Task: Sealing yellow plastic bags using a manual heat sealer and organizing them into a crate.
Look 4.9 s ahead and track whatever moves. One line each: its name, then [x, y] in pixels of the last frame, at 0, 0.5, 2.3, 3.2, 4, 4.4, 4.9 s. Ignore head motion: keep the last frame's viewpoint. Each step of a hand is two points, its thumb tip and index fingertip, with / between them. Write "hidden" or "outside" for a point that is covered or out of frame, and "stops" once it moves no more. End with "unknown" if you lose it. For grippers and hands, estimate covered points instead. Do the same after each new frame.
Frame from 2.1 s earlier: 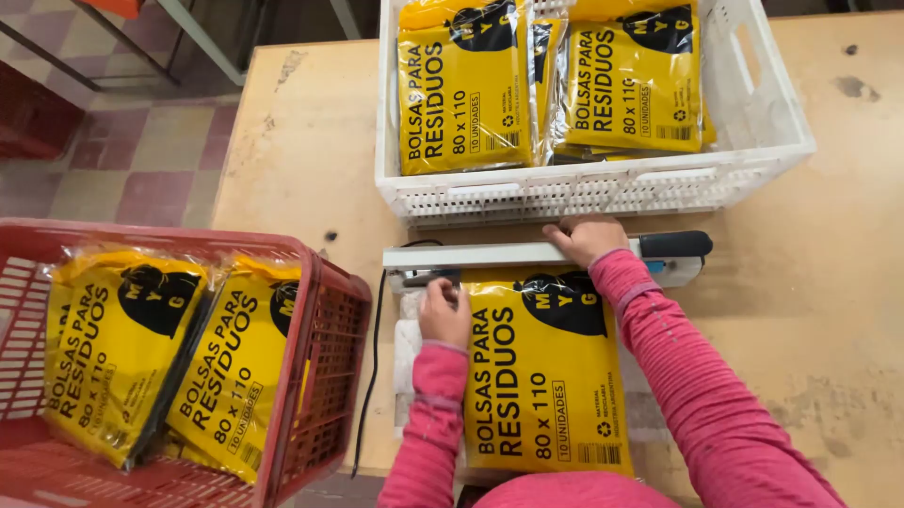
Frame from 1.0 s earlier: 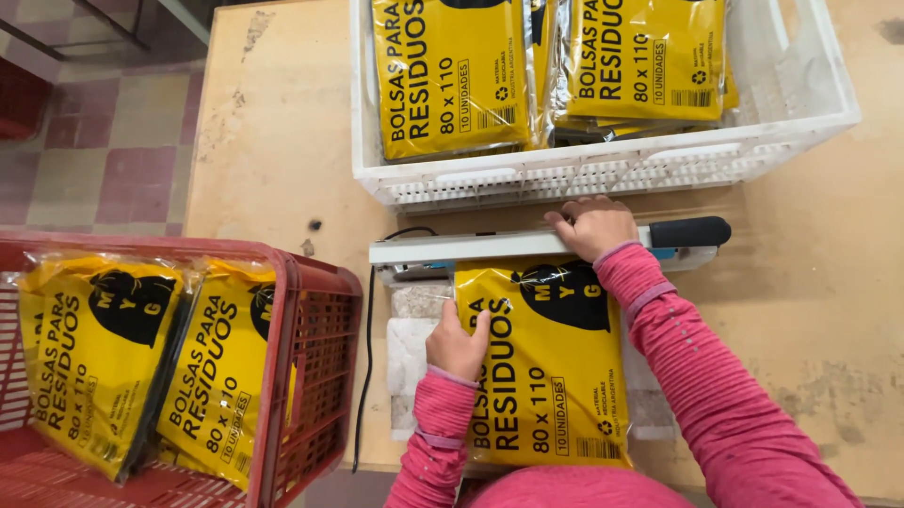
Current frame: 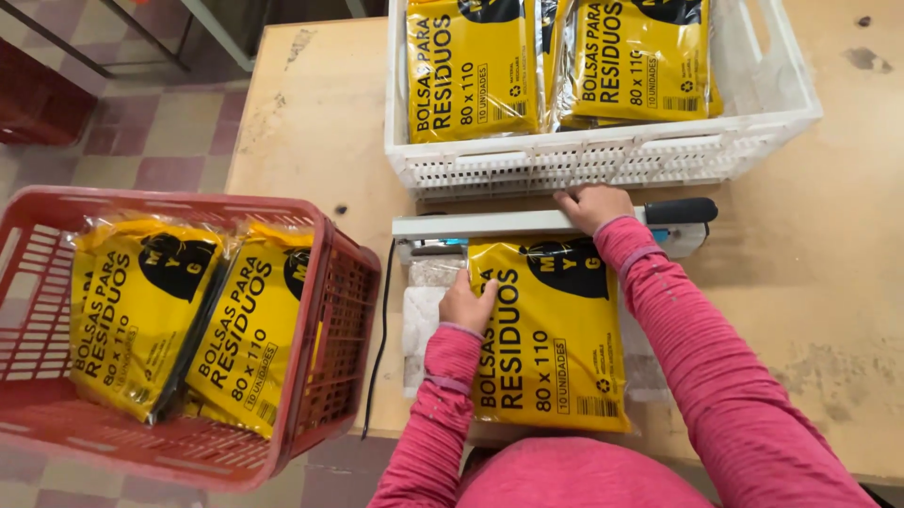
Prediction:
manual heat sealer with lever arm: [554, 223] [570, 197] [577, 195] stops
yellow pack of trash bags: [547, 333] [546, 328] [594, 59] [628, 68] stops
yellow pack of trash bags: [254, 332] [254, 332] [279, 318] [129, 340] [540, 337] [539, 332] [543, 328]
left hand: [498, 285]/[478, 289] [494, 303]/[488, 299] [254, 301]/[236, 289] [153, 290]/[134, 281] [482, 281]/[474, 286] [459, 243]/[453, 246] [459, 259]/[458, 252]
right hand: [553, 194]/[569, 206] [570, 214]/[566, 209] [598, 201]/[591, 190] [509, 351]/[497, 336] [588, 266]/[596, 261] [612, 222]/[613, 226] [602, 232]/[614, 234]

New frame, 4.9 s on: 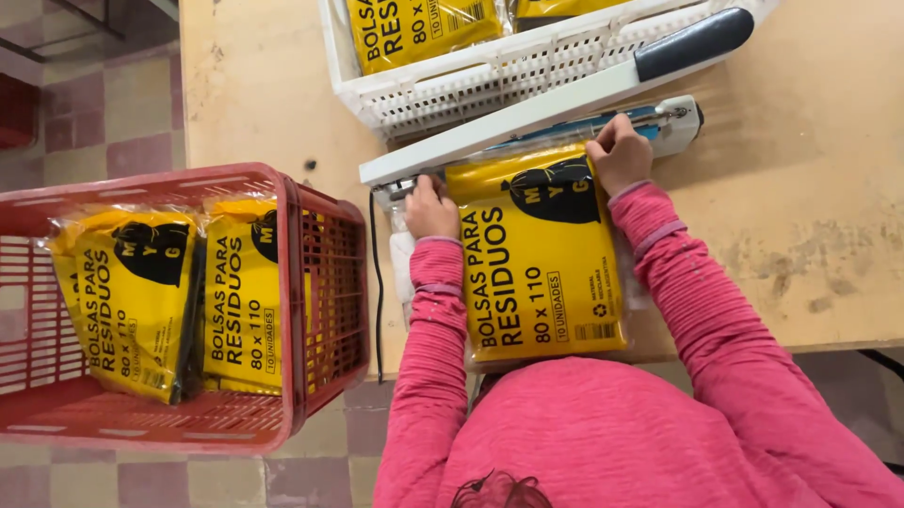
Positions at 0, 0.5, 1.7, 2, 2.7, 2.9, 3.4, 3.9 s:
manual heat sealer with lever arm: [557, 106] [557, 106] [533, 143] [537, 144] [538, 143] [537, 144] [534, 138] [562, 106]
left hand: [441, 195]/[438, 189] [440, 192]/[439, 182] [470, 211]/[444, 204] [488, 220]/[453, 222] [489, 218]/[461, 217] [491, 216]/[459, 216] [496, 218]/[466, 222] [470, 248]/[460, 248]
right hand: [587, 141]/[599, 141] [584, 137]/[584, 134] [528, 121]/[552, 124] [526, 120]/[552, 118] [529, 118]/[552, 121] [530, 118]/[552, 122] [531, 110]/[555, 115] [579, 222]/[603, 177]

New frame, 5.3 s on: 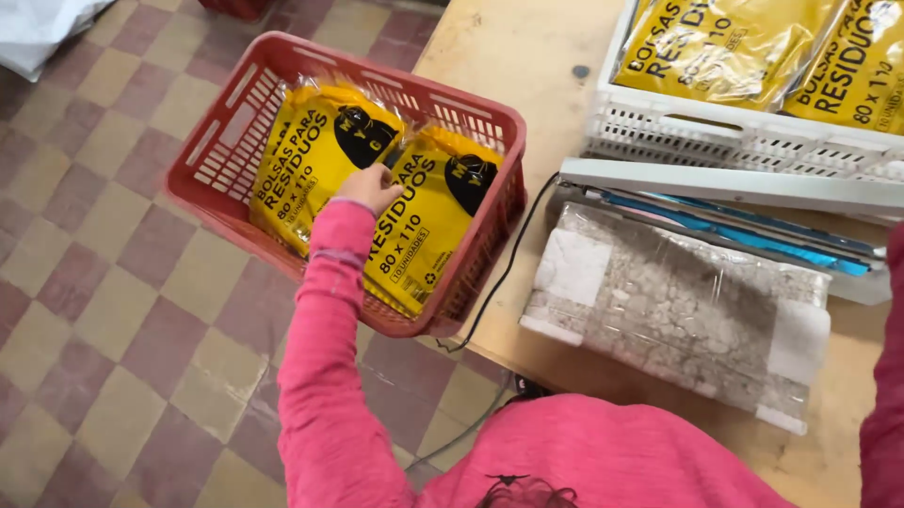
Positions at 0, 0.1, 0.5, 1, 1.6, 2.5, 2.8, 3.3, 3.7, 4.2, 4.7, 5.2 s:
yellow pack of trash bags: [429, 219] [432, 217] [424, 224] [378, 132] [685, 288] [667, 312] [663, 315] [658, 316] [665, 319] [669, 318] stops
left hand: [404, 187]/[391, 180] [407, 184]/[388, 177] [416, 187]/[401, 176] [369, 138]/[365, 130] [653, 255]/[649, 230] [628, 206]/[616, 210] [628, 205]/[615, 208] [610, 216]/[606, 208] [611, 220]/[601, 218] [610, 220]/[621, 208] [620, 222]/[635, 210] [605, 223]/[614, 211]

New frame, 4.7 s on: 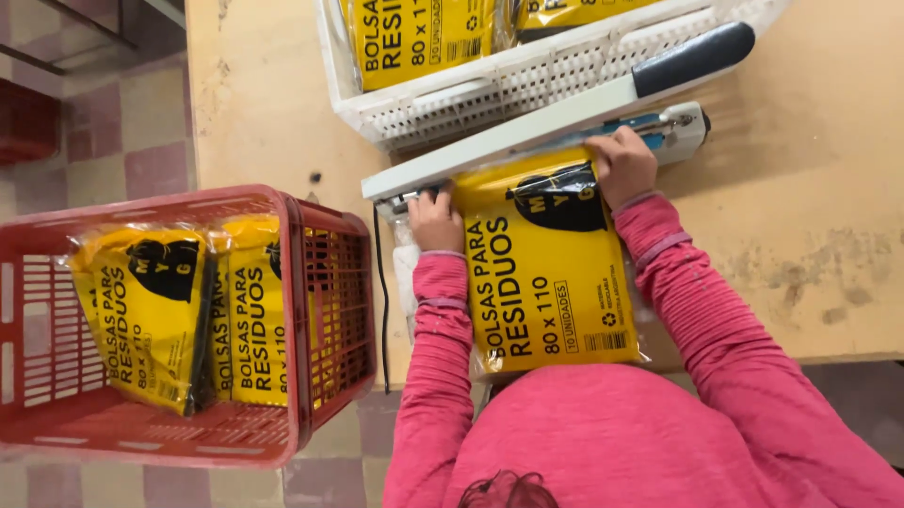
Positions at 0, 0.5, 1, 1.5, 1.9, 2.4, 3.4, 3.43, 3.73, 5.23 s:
manual heat sealer with lever arm: [558, 120] [558, 120] [541, 141] [535, 156] [538, 159] [540, 160] [546, 123] [546, 120] [550, 109] [550, 109]
left hand: [448, 204]/[451, 187] [443, 204]/[444, 191] [445, 202]/[436, 198] [467, 219]/[447, 215] [490, 230]/[468, 242] [484, 227]/[468, 240] [486, 230]/[478, 234] [487, 231]/[480, 234] [471, 261]/[468, 246] [299, 357]/[301, 358]
right hand: [592, 145]/[584, 145] [594, 148]/[596, 147] [533, 107]/[551, 113] [531, 129]/[548, 126] [528, 135]/[550, 120] [528, 135]/[552, 123] [539, 111]/[542, 105] [542, 117]/[541, 111] [574, 231]/[599, 196] unknown

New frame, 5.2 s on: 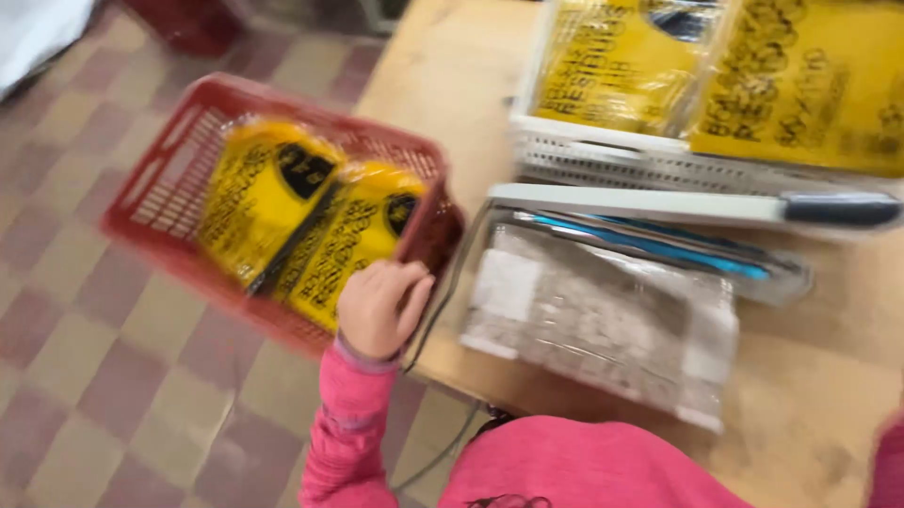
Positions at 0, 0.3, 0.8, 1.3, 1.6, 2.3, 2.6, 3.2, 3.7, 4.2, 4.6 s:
yellow pack of trash bags: [353, 240] [365, 251] [377, 254] [305, 184] [555, 228] [604, 333] [600, 332] [604, 324] [601, 328] stops
left hand: [426, 276]/[424, 278] [338, 232]/[330, 230] [356, 226]/[343, 215] [311, 169]/[295, 159] [426, 295]/[403, 293] [546, 237]/[543, 236] [618, 283]/[611, 265] [645, 372]/[667, 325] [643, 374]/[666, 327] [644, 372]/[670, 328] [588, 287]/[579, 257]

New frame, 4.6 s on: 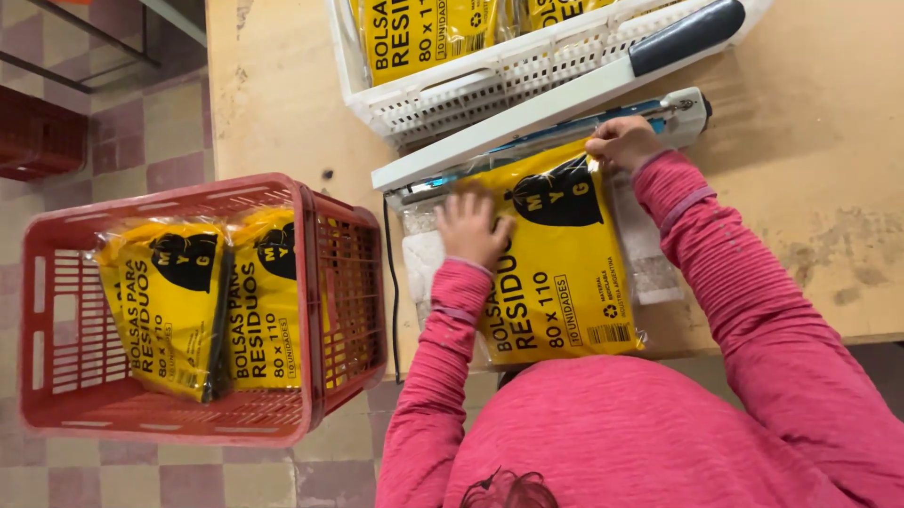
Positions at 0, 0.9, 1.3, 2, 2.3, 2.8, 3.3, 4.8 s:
manual heat sealer with lever arm: [558, 102] [558, 102] [558, 102] [553, 118] [545, 131] [546, 142] [547, 145] [548, 110]
left hand: [514, 220]/[493, 196] [445, 191]/[439, 192] [447, 190]/[439, 195] [448, 190]/[434, 201] [443, 188]/[432, 203] [469, 218]/[441, 212] [482, 229]/[466, 242] [488, 221]/[472, 225]
right hand: [586, 149]/[589, 144] [594, 142]/[597, 141] [590, 138]/[584, 139] [519, 94]/[537, 99] [520, 91]/[555, 108] [519, 126]/[551, 117] [519, 127]/[551, 117] [539, 95]/[540, 87]

